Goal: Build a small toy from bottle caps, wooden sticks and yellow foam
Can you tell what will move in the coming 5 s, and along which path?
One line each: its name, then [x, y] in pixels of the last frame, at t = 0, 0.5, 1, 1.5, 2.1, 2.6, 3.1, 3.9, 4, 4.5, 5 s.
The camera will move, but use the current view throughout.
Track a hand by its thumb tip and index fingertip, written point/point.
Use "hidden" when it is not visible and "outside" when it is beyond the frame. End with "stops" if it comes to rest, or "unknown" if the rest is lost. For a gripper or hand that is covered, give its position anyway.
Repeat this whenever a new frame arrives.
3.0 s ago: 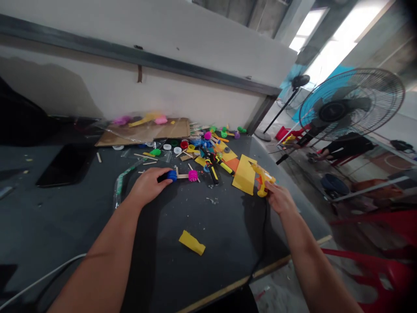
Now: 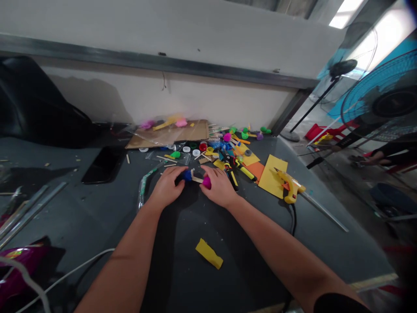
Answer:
stick toy with blue and pink caps: [197, 179] [191, 185] [191, 186] [192, 184] [192, 182] [192, 186] [192, 183] [197, 187] [199, 187] stops
left hand: [183, 180]/[189, 168] [179, 176]/[185, 166] [177, 173]/[180, 166] [174, 171]/[178, 164] [183, 174]/[188, 170] [184, 177]/[192, 171] [181, 177]/[191, 168] [185, 182]/[194, 172] [186, 185]/[195, 173] [192, 186]/[199, 174] [195, 187]/[200, 173]
right hand: [202, 186]/[201, 167] [193, 191]/[199, 173] [199, 191]/[199, 193] [208, 179]/[205, 180] [200, 170]/[196, 170] [189, 175]/[190, 174] [204, 179]/[201, 167] [200, 194]/[198, 182] [200, 191]/[199, 181] [195, 179]/[194, 178] [196, 179]/[194, 178]

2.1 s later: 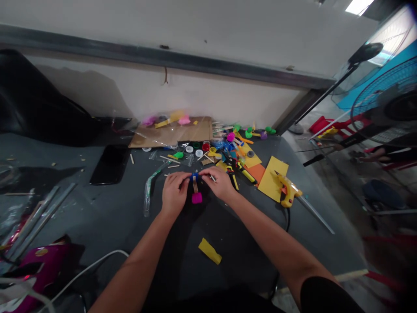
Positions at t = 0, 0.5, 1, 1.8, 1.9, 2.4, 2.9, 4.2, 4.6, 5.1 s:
stick toy with blue and pink caps: [195, 188] [196, 190] [196, 188] [200, 191] [202, 191] [204, 194] [203, 194] [202, 193] [198, 190] [197, 188]
left hand: [187, 180]/[192, 175] [188, 181]/[195, 175] [185, 181]/[195, 172] [189, 186]/[197, 176] [190, 188]/[198, 177] [195, 190]/[202, 178] [198, 191]/[203, 177] [191, 188]/[199, 177] [188, 184]/[195, 174] [184, 181]/[189, 171]
right hand: [203, 176]/[200, 176] [193, 180]/[194, 178] [207, 184]/[205, 172] [203, 199]/[202, 187] [204, 196]/[203, 186] [199, 184]/[198, 183] [199, 183]/[198, 182] [203, 208]/[210, 196] [195, 206]/[204, 200] [217, 177]/[218, 177]

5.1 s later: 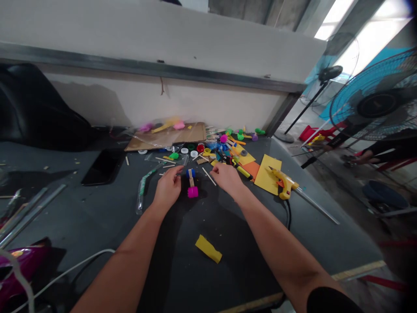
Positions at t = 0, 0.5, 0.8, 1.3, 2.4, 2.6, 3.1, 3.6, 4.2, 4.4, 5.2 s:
thin wooden stick: hidden [205, 164] [206, 164] [211, 164] [190, 181] [191, 181] [197, 186] [198, 188] [197, 187] hidden hidden
left hand: [179, 177]/[184, 167] [177, 174]/[180, 164] [187, 176]/[189, 177] [179, 171]/[182, 168] [186, 181]/[188, 185] [187, 182]/[190, 186] [184, 171]/[185, 168] [185, 173]/[186, 170] [185, 173]/[185, 170] [183, 174]/[183, 169] [185, 181]/[190, 174]
right hand: [212, 172]/[214, 174] [207, 171]/[207, 173] [201, 170]/[204, 168] [207, 166]/[209, 164] [195, 183]/[195, 186] [192, 183]/[194, 186] [188, 184]/[191, 185] [187, 184]/[191, 184] [187, 183]/[190, 184] [190, 183]/[191, 185] [197, 182]/[193, 185]

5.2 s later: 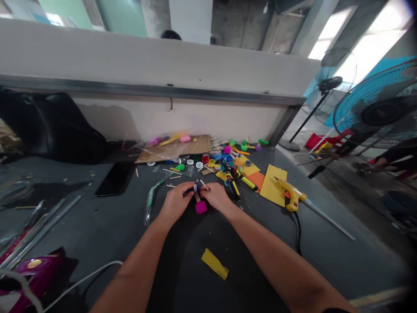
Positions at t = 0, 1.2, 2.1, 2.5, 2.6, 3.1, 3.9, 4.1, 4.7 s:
left hand: [192, 192]/[196, 185] [195, 190]/[197, 186] [184, 186]/[185, 186] stops
right hand: [203, 192]/[199, 196] [200, 184]/[198, 185] stops

